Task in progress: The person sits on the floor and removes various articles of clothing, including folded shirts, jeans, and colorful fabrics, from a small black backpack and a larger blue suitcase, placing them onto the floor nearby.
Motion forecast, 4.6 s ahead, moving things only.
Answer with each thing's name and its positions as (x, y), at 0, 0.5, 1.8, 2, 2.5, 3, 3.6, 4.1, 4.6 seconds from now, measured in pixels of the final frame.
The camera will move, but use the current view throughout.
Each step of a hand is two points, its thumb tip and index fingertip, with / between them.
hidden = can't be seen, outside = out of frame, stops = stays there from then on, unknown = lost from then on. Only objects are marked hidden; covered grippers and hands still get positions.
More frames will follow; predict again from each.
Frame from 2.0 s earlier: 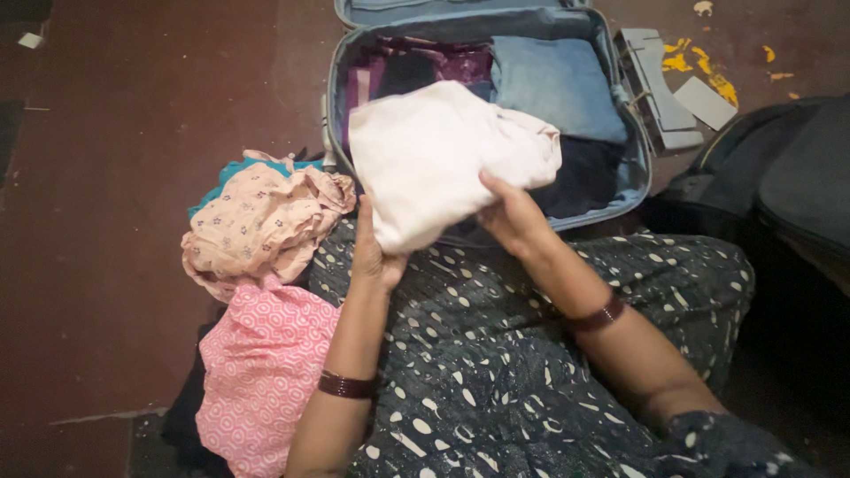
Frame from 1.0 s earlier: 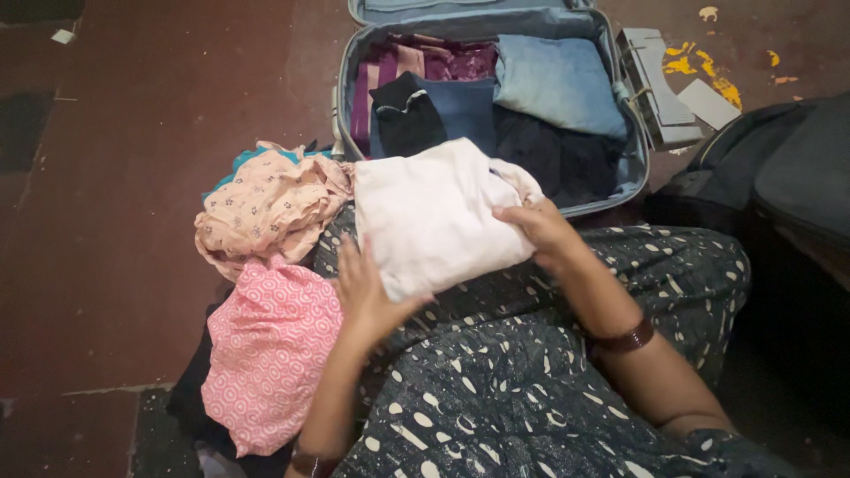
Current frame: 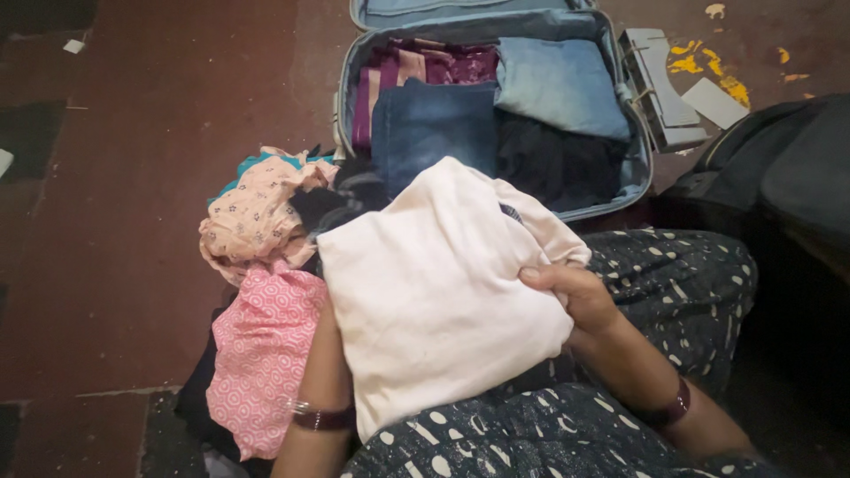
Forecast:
white folded garment: (445, 295) (333, 282) (298, 287) (301, 286) (239, 341) stops
light blue folded jeans: (560, 86) (560, 86) (560, 85) (561, 81) (510, 78) (376, 274) (343, 283) (313, 278) (313, 278)
dark blue folded jeans: (436, 130) (436, 130) (436, 130) (436, 130) (436, 130) (436, 130) (436, 130) (436, 130) (455, 124)
left hand: (361, 266)/(391, 251) (245, 331)/(269, 311) (338, 338)/(337, 278) (364, 328)/(340, 273) (419, 243)/(432, 227) (347, 224)/(350, 200) (278, 285)/(222, 248) (429, 168)/(381, 135) (423, 169)/(374, 155)
right hand: (523, 277)/(495, 231) (419, 246)/(398, 197) (541, 120)/(554, 73) (551, 108)/(548, 74) (523, 124)/(529, 101) (448, 224)/(451, 194) (348, 244)/(358, 220) (470, 161)/(472, 143) (488, 170)/(519, 155)

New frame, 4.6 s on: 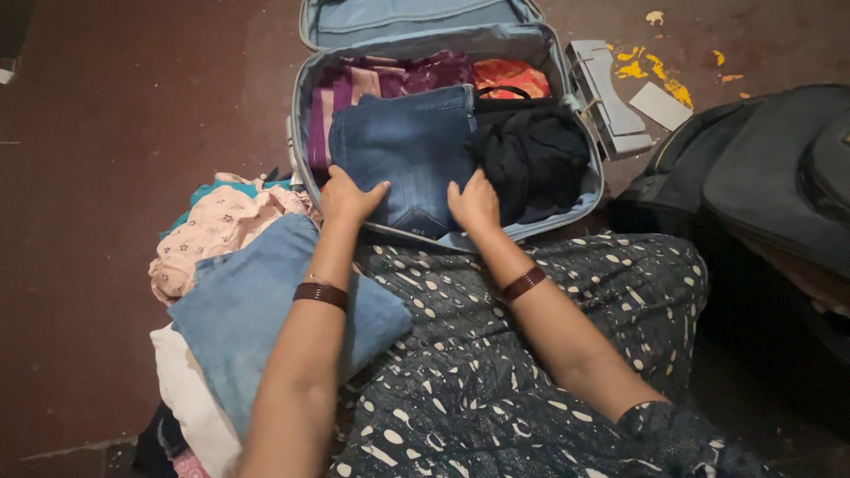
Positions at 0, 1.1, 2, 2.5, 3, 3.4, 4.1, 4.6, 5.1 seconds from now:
dark blue folded jeans: (404, 157) (400, 175) (450, 199) (495, 206) (242, 282) (249, 335) (214, 342) stops
crumpled black garment: (534, 162) (534, 162) (534, 162) (534, 162) (534, 162) (534, 162) (534, 162) (487, 162) (485, 159)
left hand: (387, 186)/(336, 174) (381, 181)/(333, 157) (395, 166)/(407, 172) (447, 183)/(428, 190) (181, 320)/(165, 315) (199, 360)/(71, 385) (423, 300)/(364, 243) (437, 295)/(412, 251) (508, 212)/(470, 195)
right hand: (453, 183)/(482, 167) (441, 173)/(444, 157) (514, 186)/(504, 124) (545, 170)/(534, 174) (366, 201)/(356, 195) (329, 262)/(323, 231) (411, 205)/(469, 141) (488, 161)/(498, 133) (514, 177)/(506, 137)

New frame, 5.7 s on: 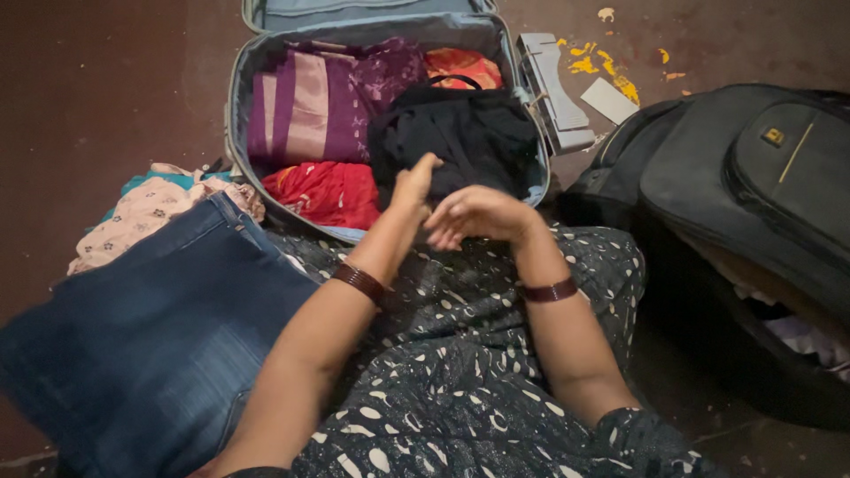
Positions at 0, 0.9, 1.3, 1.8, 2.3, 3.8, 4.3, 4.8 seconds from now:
crumpled black garment: (454, 146) (148, 335) (145, 379) (127, 381) (127, 381) (127, 381) (127, 381) hidden
folded black garment: hidden (437, 174) (437, 174) (437, 174) (435, 167) (368, 300) (395, 320) (95, 340)
left hand: (437, 158)/(427, 167) (122, 396)/(104, 377) (191, 331)/(97, 304) (346, 341)/(305, 285) (393, 358)/(381, 306) (343, 251)/(371, 250) (255, 294)/(297, 290) (67, 456)/(25, 447)
right hand: (461, 201)/(440, 217) (306, 245)/(294, 216) (241, 300)/(246, 245) (448, 151)/(442, 116) (456, 209)/(451, 188) (434, 289)/(408, 243) (493, 233)/(462, 238) (260, 210)/(240, 203)

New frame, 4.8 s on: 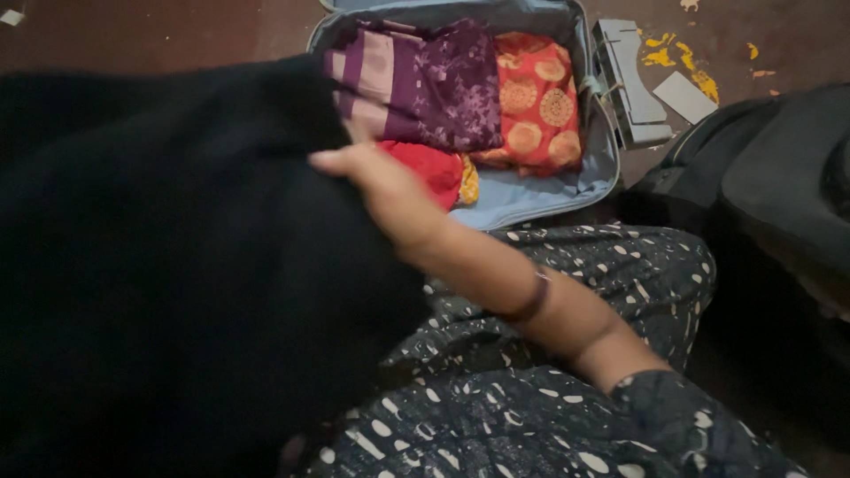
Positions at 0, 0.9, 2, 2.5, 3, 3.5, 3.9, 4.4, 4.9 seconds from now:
folded black garment: (186, 259) (189, 304) stops
purple striped floral fabric: (414, 86) (414, 86) (442, 94) (509, 123) (216, 47) (237, 122) (215, 129) (178, 186) (178, 186)
orange fabric with gold circles: (537, 104) (537, 104) (537, 104) (537, 104) (537, 104) (537, 104) (537, 104) (524, 84) (387, 26)
left hand: (147, 370)/(112, 359) (173, 279)/(130, 216) (366, 92)/(345, 146) (427, 86)/(415, 64) (151, 72)/(115, 46) (226, 123)/(178, 141) (293, 85)/(298, 92) (361, 81)/(351, 82) (386, 37)/(398, 41)
right hand: (330, 157)/(309, 152) (343, 169)/(338, 151) (486, 126)/(480, 120) (562, 161)/(551, 140) (321, 80)/(305, 37) (380, 93)/(355, 68) (492, 172)/(517, 103) (552, 127)/(553, 96) (445, 101)/(426, 32)

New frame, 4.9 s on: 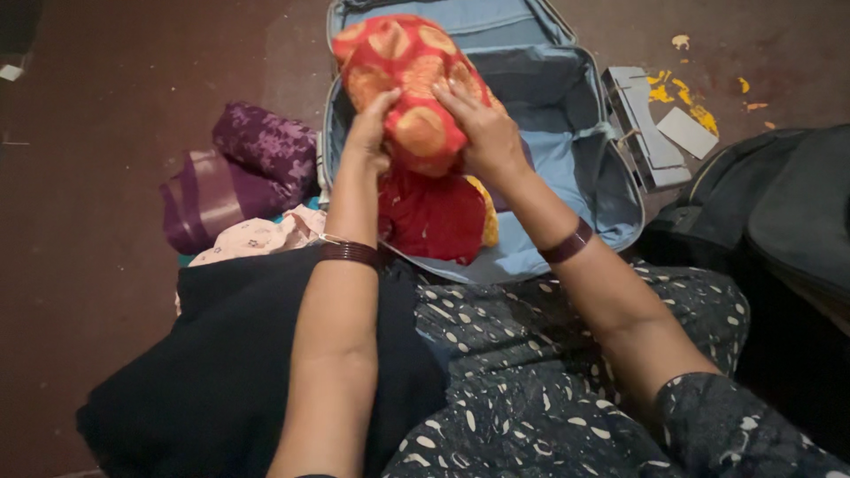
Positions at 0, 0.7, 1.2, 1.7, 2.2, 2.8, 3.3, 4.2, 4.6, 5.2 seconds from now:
orange fabric with gold circles: (414, 93) (227, 155) (223, 155) (233, 132) stops
red and yellow garment: (433, 216) (412, 218) (416, 185) (254, 95) (209, 228) (233, 212) stops
dark purple towel: (420, 146) (420, 146) (420, 146) (420, 146) (420, 146) (434, 166) (505, 127) (578, 198) (519, 263) (510, 258)
left hand: (394, 89)/(403, 91) (256, 179)/(259, 197) (302, 122)/(264, 125) (58, 32)/(23, 21) (273, 115)/(249, 124) (371, 133)/(366, 141) (379, 135)/(365, 144) (468, 139)/(479, 95) (420, 194)/(458, 130) (435, 159)/(441, 133)
right hand: (455, 147)/(436, 87) (419, 259)/(405, 183) (447, 192)/(446, 167) (346, 133)/(343, 76) (303, 211)/(294, 197) (489, 169)/(524, 173) (568, 121)/(546, 106) (717, 228)/(655, 193) (643, 226)/(566, 236) (556, 205)/(538, 180)

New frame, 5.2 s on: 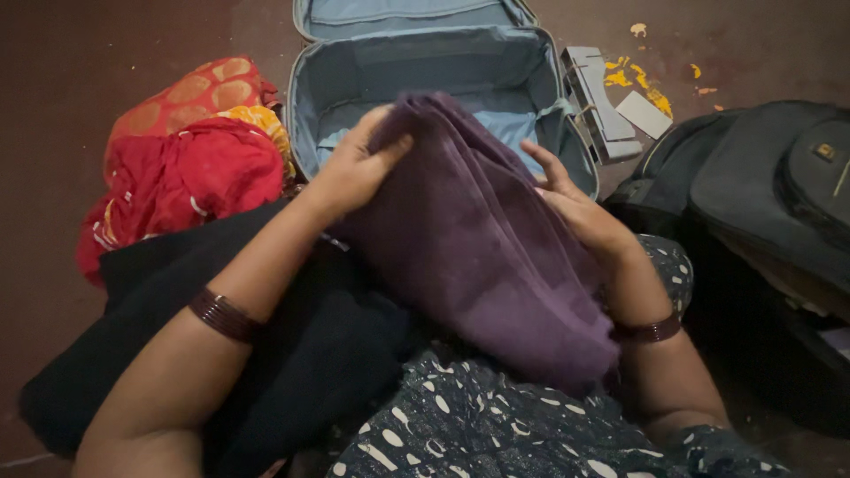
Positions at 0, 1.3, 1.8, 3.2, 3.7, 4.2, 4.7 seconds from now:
dark purple towel: (481, 239) (464, 239) (468, 227) (459, 234) (478, 119) (481, 153) (491, 151)
left hand: (408, 140)/(415, 113) (402, 183)/(357, 182) (394, 172)/(367, 164) (403, 176)/(354, 183) (406, 166)/(353, 135) (414, 201)/(366, 170) (383, 184)/(348, 115)
right hand: (531, 189)/(514, 164) (515, 196)/(529, 186) (440, 275)/(457, 209) (522, 197)/(501, 199) (542, 144)/(546, 110) (534, 170)/(548, 133) (477, 210)/(487, 171)

